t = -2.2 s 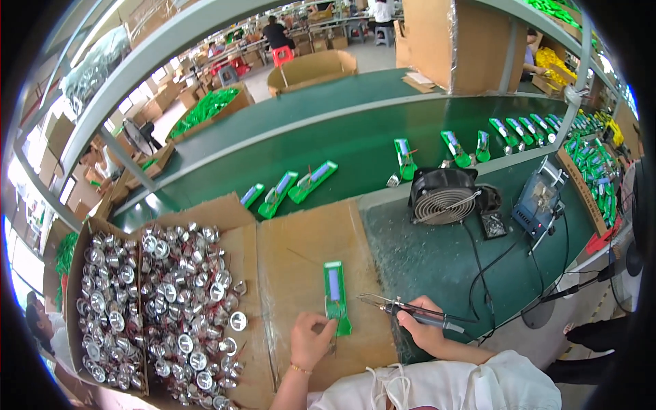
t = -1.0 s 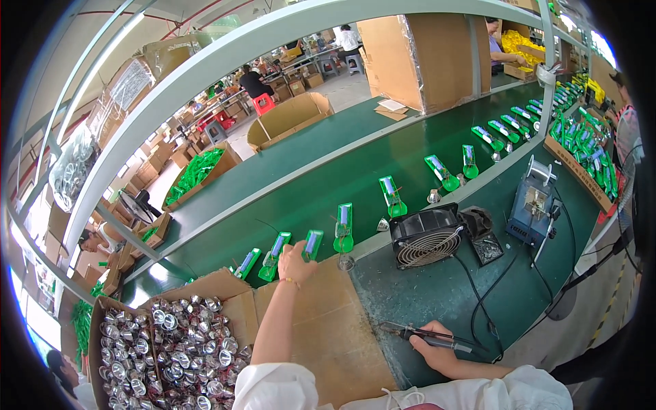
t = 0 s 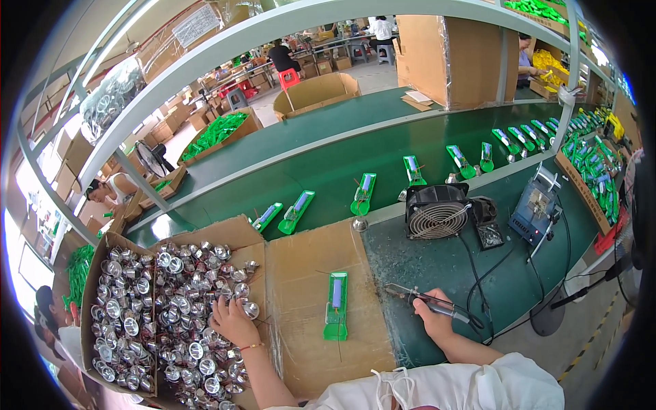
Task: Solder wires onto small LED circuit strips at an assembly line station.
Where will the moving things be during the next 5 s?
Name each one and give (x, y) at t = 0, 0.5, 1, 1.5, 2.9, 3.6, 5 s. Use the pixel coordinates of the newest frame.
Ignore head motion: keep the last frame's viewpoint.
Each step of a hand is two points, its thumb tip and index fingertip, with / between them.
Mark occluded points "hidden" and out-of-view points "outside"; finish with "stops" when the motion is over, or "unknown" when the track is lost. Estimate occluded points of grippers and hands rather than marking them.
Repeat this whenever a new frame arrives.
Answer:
soldering iron: (433, 302) (437, 303) (438, 302) (437, 301) (404, 324) (411, 328) (398, 325)
silver LED reflector with wires: hidden (304, 339) (289, 343) (307, 334) (309, 323) hidden (309, 328)
silver LED reflector with wires: (249, 309) (274, 304) (281, 299) stops
left hand: (238, 300)/(235, 299) (309, 320)/(296, 305) (298, 338)/(253, 330) (304, 324)/(302, 320) (333, 326)/(329, 328) (328, 335)/(326, 331) (333, 327)/(331, 327)
right hand: (415, 299)/(421, 300) (418, 298)/(424, 299) (420, 297)/(425, 297) (421, 298)/(426, 297) (385, 322)/(393, 320) (391, 328)/(398, 326) (379, 324)/(386, 323)

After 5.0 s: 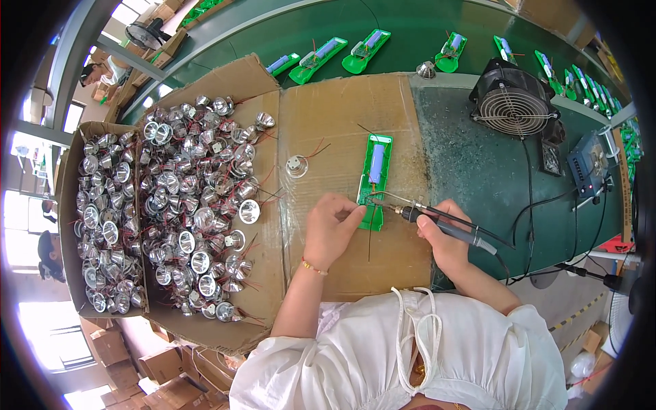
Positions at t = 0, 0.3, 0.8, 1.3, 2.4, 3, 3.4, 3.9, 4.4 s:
soldering iron: (443, 224) (452, 219) (473, 224) (477, 216) (476, 211) (479, 209) (481, 213) (491, 220) (470, 243)
green housing with circuit board: (375, 180) (375, 180) (376, 184) (419, 68) (450, 46) stops
silver LED reflector with wires: (341, 215) (339, 208) (365, 243) (409, 101) (437, 61) stops
silver LED reflector with wires: (296, 166) (296, 166) (296, 166) hidden hidden (307, 172) (322, 197) (343, 235) (350, 231)
left hand: (360, 208)/(357, 208) (359, 203)/(355, 203) (353, 206)/(349, 206) (394, 86)/(389, 94) (300, 148)/(282, 132) (293, 144)/(279, 135) (336, 184)/(331, 177) (346, 211)/(346, 209) (367, 218)/(365, 220)
right hand: (420, 217)/(428, 218) (432, 212)/(439, 210) (453, 215)/(459, 216) (459, 206)/(464, 206) (456, 202)/(462, 204) (461, 197)/(465, 198) (461, 199)/(466, 200) (469, 204)/(474, 205) (450, 236)/(458, 233)

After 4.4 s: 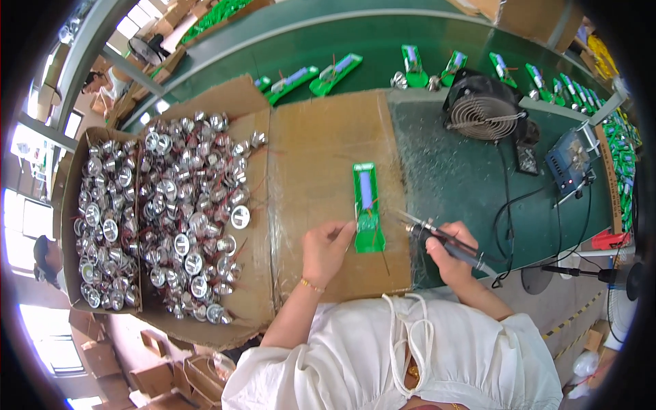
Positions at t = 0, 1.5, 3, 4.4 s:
soldering iron: (449, 244) (443, 249) (444, 257) (462, 228)
green housing with circuit board: (367, 207) (367, 207) (367, 207) (416, 74)
silver LED reflector with wires: (334, 236) hidden (346, 252) (411, 105)
left hand: (351, 225)/(349, 228) (356, 237)/(353, 240) (364, 242)/(359, 244) (395, 88)/(390, 92)
right hand: (429, 239)/(438, 236) (424, 240)/(430, 239) (425, 249)/(432, 248) (438, 216)/(446, 218)

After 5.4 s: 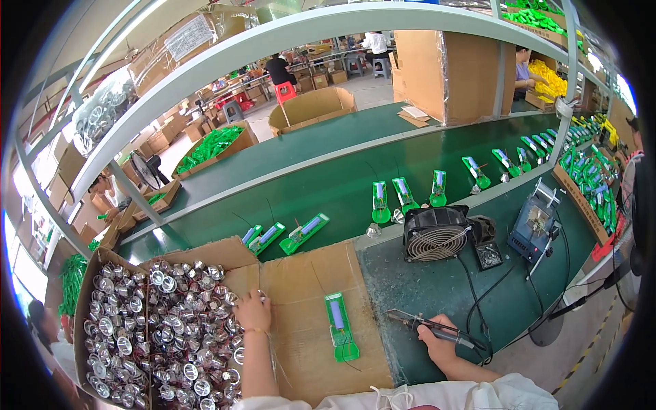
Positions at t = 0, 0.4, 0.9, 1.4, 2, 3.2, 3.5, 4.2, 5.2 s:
soldering iron: (438, 329) (441, 328) (441, 327) (444, 325) (447, 326) (407, 350) (406, 348) (412, 347) (411, 351)
silver LED reflector with wires: hidden (310, 347) hidden hidden hidden (320, 353) hidden hidden (329, 353)
silver LED reflector with wires: (260, 297) (280, 330) stops
left hand: (270, 300)/(254, 289) (324, 351)/(305, 336) (323, 355)/(317, 349) (300, 365)/(294, 366) (312, 374)/(310, 368) (336, 343)/(332, 348) (337, 343)/(334, 349) (338, 343)/(334, 350) (345, 345)/(341, 348)
right hand: (419, 325)/(426, 325) (421, 324)/(427, 325) (422, 323)/(427, 323) (426, 321)/(432, 321) (429, 320)/(435, 322) (387, 349)/(396, 346) (385, 347)/(396, 345) (393, 346)/(401, 342) (392, 350)/(400, 348)

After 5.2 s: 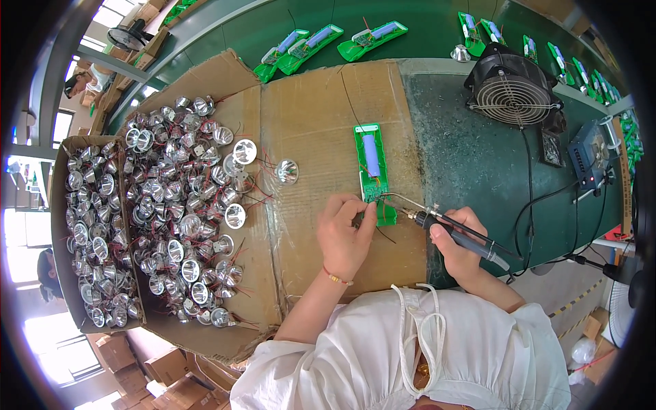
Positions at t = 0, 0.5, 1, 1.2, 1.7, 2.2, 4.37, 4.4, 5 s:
soldering iron: (456, 234) (462, 229) (479, 218) (478, 214) (476, 215) (482, 212) (454, 246) stops
green housing with circuit board: (374, 173) (372, 170) (393, 155) (436, 62) (475, 32) stops
green housing with circuit board: (371, 40) (371, 40) (371, 40) (371, 40) (382, 46) (373, 204) stops
silver LED reflector with wires: (357, 219) (362, 213) (389, 224) (417, 161) (455, 46) stops
silver LED reflector with wires: (287, 171) (287, 171) (287, 171) (287, 171) hidden hidden hidden hidden (353, 264)
left hand: (372, 205)/(366, 208) (367, 200)/(362, 206) (372, 185)/(363, 188) (405, 84)/(399, 87) (372, 70)/(369, 40) (298, 151)/(279, 142) (365, 230)/(358, 235) stops
right hand: (433, 225)/(443, 225) (440, 219)/(448, 217) (458, 206)/(465, 209) (456, 202)/(464, 204) (452, 202)/(459, 202) (460, 198)/(467, 200) (433, 238)/(441, 237) (433, 238)/(441, 237) (438, 238)/(446, 236)

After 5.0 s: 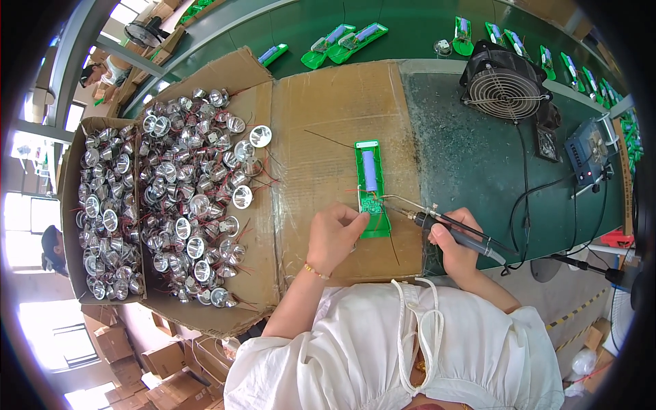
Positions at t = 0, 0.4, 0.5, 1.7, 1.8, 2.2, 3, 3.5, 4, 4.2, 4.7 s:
soldering iron: (454, 233) (460, 235) (459, 235) (458, 235) (458, 238) (467, 229) (482, 215) (481, 216) (476, 223) (481, 227) (473, 224)
green housing with circuit board: (371, 189) (371, 189) (371, 189) (371, 189) (371, 189) (371, 189) (369, 188) (370, 188) (434, 66) (441, 58) (441, 58)
green housing with circuit board: (327, 46) (327, 46) (327, 46) (327, 46) (327, 46) (327, 46) (327, 46) (327, 46) (327, 46) (327, 46) (375, 22)
silver LED reflector with wires: (352, 247) (351, 246) (341, 245) (356, 250) (358, 252) (352, 249) (344, 239) (347, 242) (403, 92) (414, 84) (414, 84)
left hand: (365, 215)/(358, 224) (355, 231)/(354, 225) (362, 239)/(360, 229) (371, 220)/(364, 225) (370, 222)/(363, 227) (367, 222)/(360, 227) (366, 236)/(350, 229) (363, 233)/(354, 229) (409, 65)/(401, 66) (371, 36)/(366, 29) (368, 51)/(364, 50)
right hand: (434, 224)/(442, 224) (441, 227)/(448, 226) (440, 228)/(447, 227) (438, 228)/(446, 227) (438, 229)/(446, 228) (447, 218)/(454, 218) (466, 204)/(473, 206) (465, 206)/(471, 207) (455, 212)/(463, 213) (455, 216)/(462, 215) (448, 212)/(458, 209)

